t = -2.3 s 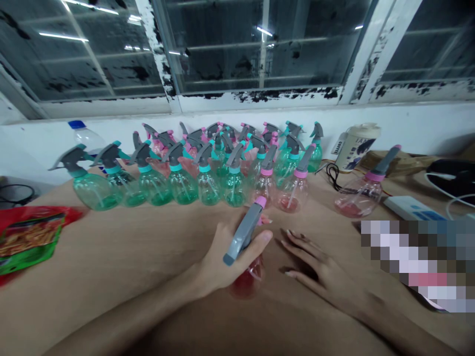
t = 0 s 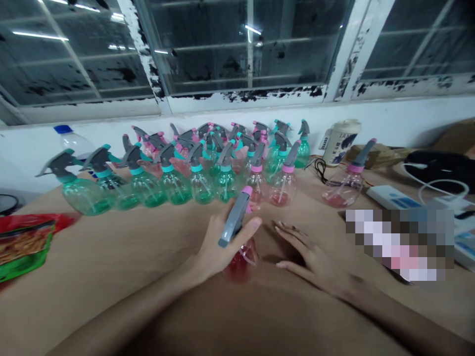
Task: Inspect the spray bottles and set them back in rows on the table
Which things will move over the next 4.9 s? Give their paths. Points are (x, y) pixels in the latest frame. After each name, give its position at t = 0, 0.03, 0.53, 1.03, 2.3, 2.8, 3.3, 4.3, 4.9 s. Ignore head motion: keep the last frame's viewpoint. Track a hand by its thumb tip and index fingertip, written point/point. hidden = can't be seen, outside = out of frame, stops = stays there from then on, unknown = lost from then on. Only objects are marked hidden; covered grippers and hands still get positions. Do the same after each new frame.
pink spray bottle with grey trigger: (240, 249) (241, 250) (295, 240) (320, 193) (314, 183) stops
pink spray bottle with grey trigger: (344, 186) (344, 186) (344, 186) (344, 186) hidden (296, 235) (234, 245) (229, 231) (232, 233)
left hand: (257, 220)/(251, 215) (257, 220)/(251, 215) (322, 225)/(304, 193) (281, 251)/(277, 231) (275, 248)/(274, 235) (262, 244)/(258, 222) (260, 230)/(249, 199) (245, 209)/(242, 214) (244, 213)/(243, 203)
right hand: (282, 264)/(276, 229) (281, 265)/(276, 229) (276, 258)/(290, 224) (317, 198)/(328, 181) unknown

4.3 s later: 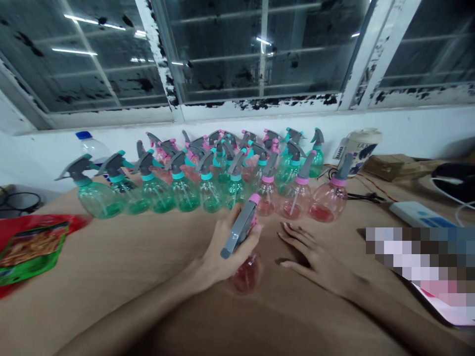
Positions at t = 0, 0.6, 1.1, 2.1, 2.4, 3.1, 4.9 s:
pink spray bottle with grey trigger: (246, 259) (247, 258) (248, 259) (248, 258) (247, 258) (248, 258) (261, 273)
left hand: (257, 224)/(254, 230) (256, 228)/(255, 217) (258, 225)/(254, 228) (259, 223)/(254, 228) (261, 224)/(253, 223) (261, 223)/(253, 224) (277, 246)/(265, 216)
right hand: (286, 265)/(278, 234) (288, 264)/(282, 230) (288, 264)/(282, 237) (289, 263)/(283, 236) (289, 262)/(287, 227) (288, 264)/(283, 234) (264, 325)/(262, 246)

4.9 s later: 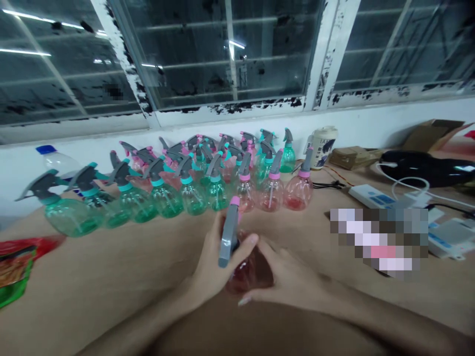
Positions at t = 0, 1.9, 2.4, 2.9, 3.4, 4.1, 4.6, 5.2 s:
pink spray bottle with grey trigger: (242, 263) (319, 193) stops
green spray bottle with grey trigger: (68, 212) (68, 212) (83, 233) (106, 268) (226, 254) (223, 256) stops
left hand: (251, 235)/(240, 212) (53, 238)/(40, 234) unknown

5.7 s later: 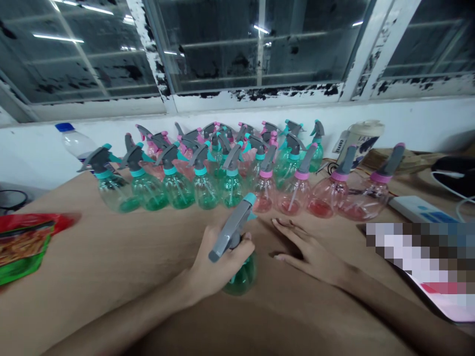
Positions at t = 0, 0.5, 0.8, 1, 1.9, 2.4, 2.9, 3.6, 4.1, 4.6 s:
left hand: (248, 235)/(243, 241) (256, 231)/(253, 229) (249, 234)/(242, 236) (249, 234)/(240, 241) (250, 230)/(245, 229) unknown
right hand: (280, 257)/(273, 223) (280, 258)/(270, 230) (281, 256)/(280, 216) (281, 257)/(276, 220) (281, 256)/(280, 216) (281, 258)/(270, 232) (280, 257)/(273, 224) (281, 259)/(271, 229) (281, 257)/(276, 221) (281, 256)/(279, 217)

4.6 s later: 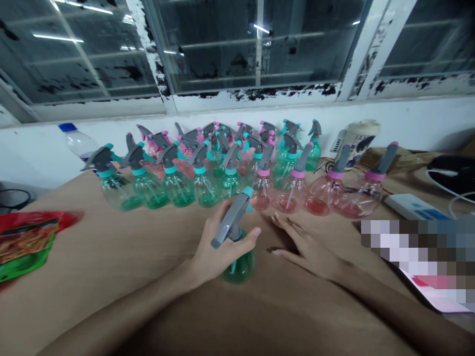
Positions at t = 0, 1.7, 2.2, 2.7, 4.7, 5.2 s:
green spray bottle with grey trigger: (237, 252) hidden (87, 190) stops
green spray bottle with grey trigger: (119, 187) (119, 187) (119, 187) (106, 201) (234, 250) (233, 252)

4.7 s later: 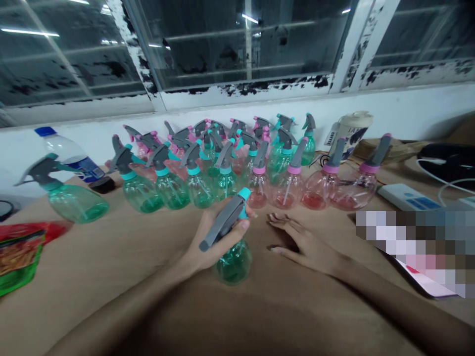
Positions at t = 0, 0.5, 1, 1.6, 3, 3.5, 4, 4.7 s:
left hand: (246, 221)/(249, 218) (248, 225)/(251, 209) (249, 224)/(246, 220) (248, 226)/(244, 218) (248, 221)/(243, 223) (247, 221)/(237, 225) (245, 222)/(243, 219) (257, 237)/(249, 202)

